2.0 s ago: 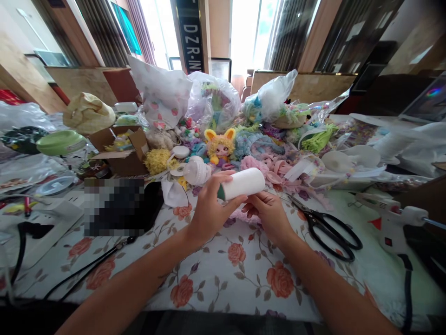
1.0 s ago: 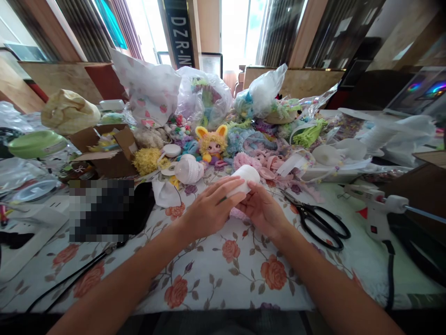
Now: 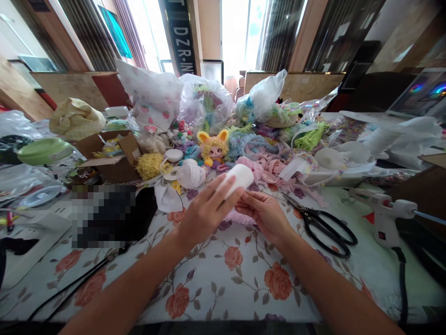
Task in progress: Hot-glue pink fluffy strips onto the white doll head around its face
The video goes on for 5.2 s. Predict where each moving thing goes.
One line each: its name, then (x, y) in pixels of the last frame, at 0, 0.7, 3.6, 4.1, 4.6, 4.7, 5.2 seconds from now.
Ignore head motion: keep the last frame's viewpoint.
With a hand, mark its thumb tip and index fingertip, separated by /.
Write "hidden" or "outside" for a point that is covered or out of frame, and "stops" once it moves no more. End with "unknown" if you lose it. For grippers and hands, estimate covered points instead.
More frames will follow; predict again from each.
white thread spool with green tip: (233, 183) (237, 189) (78, 183) stops
clear cup with green lid: (49, 161) (49, 161) (49, 161) (93, 181) (164, 213) (212, 222) (221, 227)
left hand: (228, 202)/(244, 189) (237, 200)/(231, 179) unknown
right hand: (243, 192)/(238, 193) (241, 193)/(236, 192) (241, 194)/(235, 201) (234, 199)/(230, 207) (233, 212)/(218, 209) (246, 214)/(221, 203) (213, 277)/(217, 201)

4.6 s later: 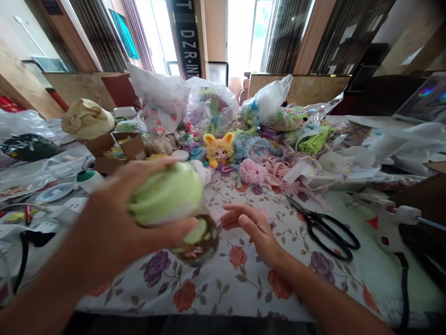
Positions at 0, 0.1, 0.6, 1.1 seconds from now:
clear cup with green lid: (178, 212) (220, 222) (228, 227) (226, 234)
left hand: (205, 224)/(187, 169) (237, 232)/(217, 180) (235, 242)/(235, 189) (237, 259)/(247, 201)
right hand: (240, 214)/(225, 210) (252, 216)/(228, 204) (220, 274)/(224, 203) (216, 268)/(213, 218)

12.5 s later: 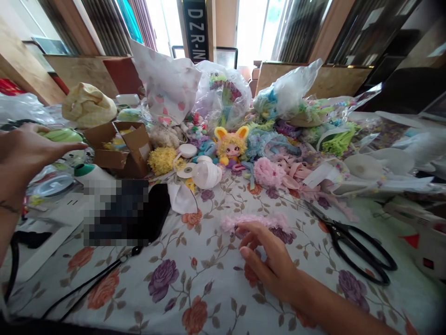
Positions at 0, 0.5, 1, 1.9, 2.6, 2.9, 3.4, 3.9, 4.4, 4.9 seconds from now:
white doll head: (207, 174) (207, 174) (224, 188) (251, 210) (246, 212) (234, 202) (245, 222) (232, 218) (213, 195) (212, 194)
right hand: (245, 250)/(238, 229) (284, 199)/(282, 193) (255, 228)/(251, 225) (250, 243)/(263, 195) (246, 250)/(263, 199) (248, 246)/(255, 206) (250, 247)/(256, 208) (259, 241)/(258, 199) (246, 180)/(242, 179) (239, 160)/(239, 165)

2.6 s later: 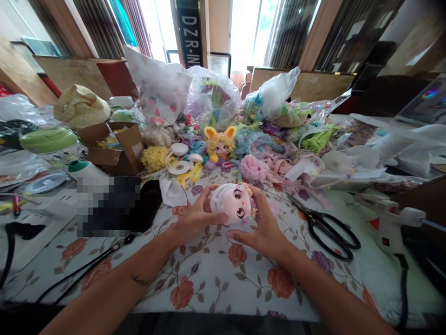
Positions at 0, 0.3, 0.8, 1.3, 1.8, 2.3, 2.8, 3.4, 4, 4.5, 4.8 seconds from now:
white doll head: (232, 204) (221, 195) (231, 212) (219, 209) (203, 190) (202, 188) (219, 199) (218, 201) (219, 201) (219, 201) (217, 197)
short pink fluffy strip: (226, 165) (226, 165) (226, 165) (226, 165) (226, 165) (227, 159) (250, 184) (212, 209) (219, 203) (232, 197) (234, 199)
left hand: (230, 214)/(225, 188) (211, 187)/(226, 185) (224, 206)/(236, 195) (215, 208)/(221, 188) (191, 178)/(196, 173) (190, 177)/(197, 173) (207, 193)/(213, 183) (212, 201)/(214, 188) (212, 201)/(214, 186) (210, 199)/(216, 185) (208, 194)/(212, 181)
right hand: (227, 232)/(242, 187) (229, 228)/(235, 193) (230, 228)/(236, 195) (237, 222)/(238, 187) (233, 174)/(229, 175) (226, 156)/(227, 162) (250, 183)/(249, 186) (224, 217)/(208, 212) (228, 208)/(218, 202) (231, 203)/(233, 204) (236, 197)/(242, 200)

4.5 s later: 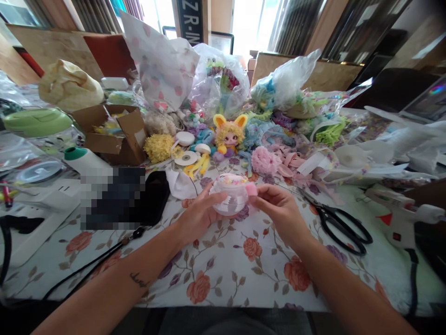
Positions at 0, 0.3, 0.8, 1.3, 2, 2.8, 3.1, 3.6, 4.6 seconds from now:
white doll head: (229, 194) (228, 190) (230, 193) (224, 192) (227, 195) (229, 198) (229, 198) (231, 200) (224, 220)
short pink fluffy strip: (250, 191) (252, 193) (247, 203) (233, 211) (235, 204) (238, 203) (239, 204) (237, 200) (224, 239)
left hand: (227, 192)/(229, 177) (225, 188)/(225, 173) (229, 192)/(227, 177) (232, 203)/(221, 175) (235, 210)/(223, 178) (237, 207)/(228, 183) (237, 204)/(229, 184) (223, 192)/(228, 180) (215, 225)/(228, 198)
right hand: (251, 197)/(252, 198) (258, 191)/(262, 195) (251, 201)/(254, 199) (243, 212)/(234, 216) (237, 209)/(236, 218) (241, 212)/(244, 223) (242, 213)/(243, 225) (253, 203)/(256, 209) (246, 230)/(247, 235)

